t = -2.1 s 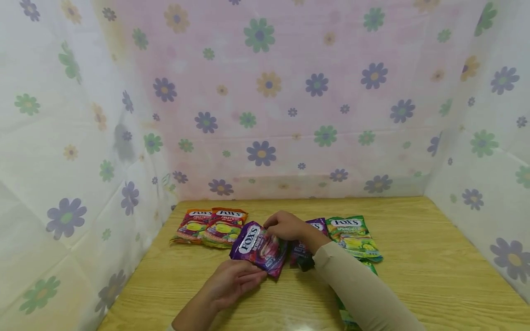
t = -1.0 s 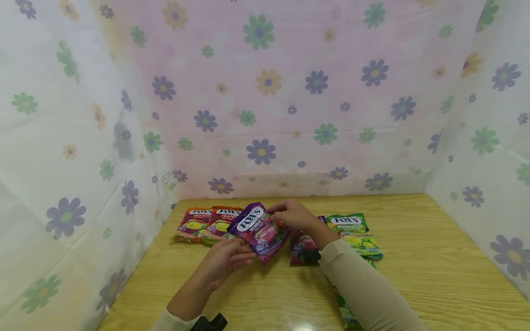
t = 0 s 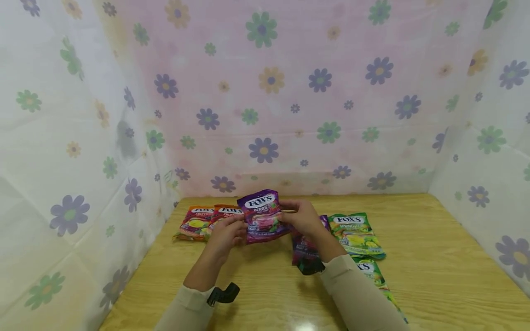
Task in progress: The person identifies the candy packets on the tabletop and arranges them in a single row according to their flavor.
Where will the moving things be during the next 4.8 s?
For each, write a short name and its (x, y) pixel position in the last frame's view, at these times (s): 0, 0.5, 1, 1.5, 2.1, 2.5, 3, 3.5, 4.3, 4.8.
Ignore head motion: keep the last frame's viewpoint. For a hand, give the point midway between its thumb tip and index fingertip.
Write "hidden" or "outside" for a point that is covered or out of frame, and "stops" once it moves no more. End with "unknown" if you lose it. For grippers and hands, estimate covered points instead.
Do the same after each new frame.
right hand: (271, 208) (271, 212) (272, 213) (272, 215) (273, 218) (272, 219) stops

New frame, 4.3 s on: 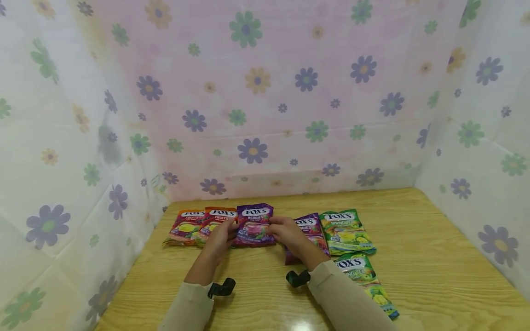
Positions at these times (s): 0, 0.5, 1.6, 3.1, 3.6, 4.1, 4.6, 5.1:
left hand: (230, 219) (232, 220) (237, 230) (259, 219) (271, 228) (276, 235) (278, 238) (280, 240)
right hand: (262, 222) (260, 223) (261, 228) (307, 215) (315, 219) (314, 223) (314, 226) (311, 233)

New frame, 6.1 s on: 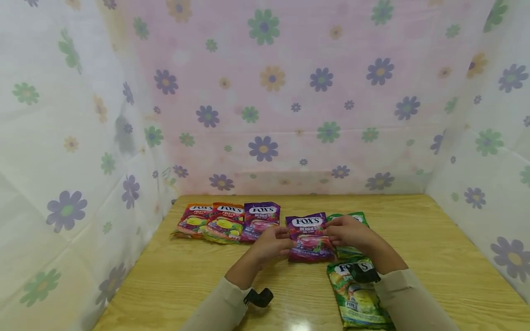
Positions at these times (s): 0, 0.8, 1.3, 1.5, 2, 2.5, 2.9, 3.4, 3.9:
purple Fox's berries candy packet: (309, 237) (309, 227) (306, 220) (304, 218) (301, 216) (299, 218) (299, 220) stops
left hand: (288, 237) (288, 226) (285, 220) (283, 217) (277, 213) (276, 216) stops
right hand: (317, 228) (318, 218) (316, 211) (315, 210) (313, 209) (311, 211) (310, 213) stops

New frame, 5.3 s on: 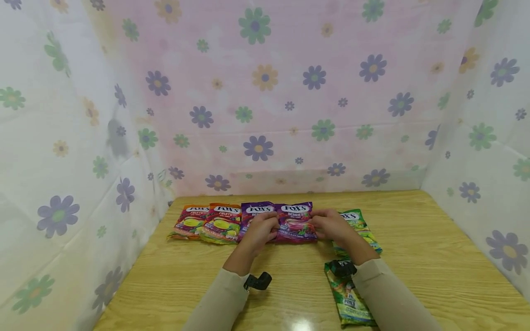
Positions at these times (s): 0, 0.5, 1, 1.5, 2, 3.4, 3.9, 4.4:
left hand: (273, 217) (274, 218) (274, 217) (279, 215) (286, 212) (319, 220) (322, 224) (325, 228)
right hand: (304, 215) (305, 212) (306, 204) (309, 199) (323, 200) (369, 214) (370, 224) (364, 230)

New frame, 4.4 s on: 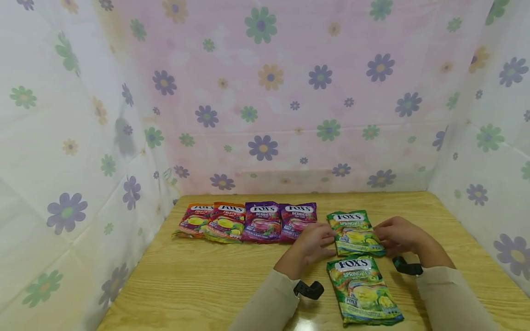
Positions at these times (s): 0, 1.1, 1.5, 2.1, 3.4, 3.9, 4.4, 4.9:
green Fox's spring tea candy packet: (354, 233) (353, 227) (350, 219) (345, 211) (340, 221) stops
left hand: (330, 229) (328, 225) (325, 219) (319, 210) (314, 214) stops
right hand: (368, 231) (365, 226) (363, 219) (358, 209) (350, 219) stops

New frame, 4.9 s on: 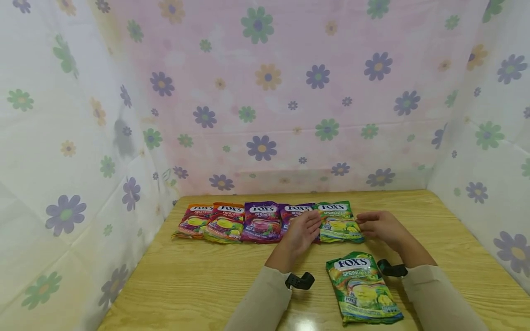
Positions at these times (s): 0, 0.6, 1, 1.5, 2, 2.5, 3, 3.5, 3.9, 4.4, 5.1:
left hand: (310, 211) (322, 226) (317, 230) (317, 232) (325, 238) (323, 246) (317, 253) (319, 278) (329, 289) (334, 291) (335, 288)
right hand: (353, 220) (350, 227) (351, 228) (352, 230) (352, 228) (363, 232) (382, 243) (383, 261) (377, 266) (374, 270) (374, 269)

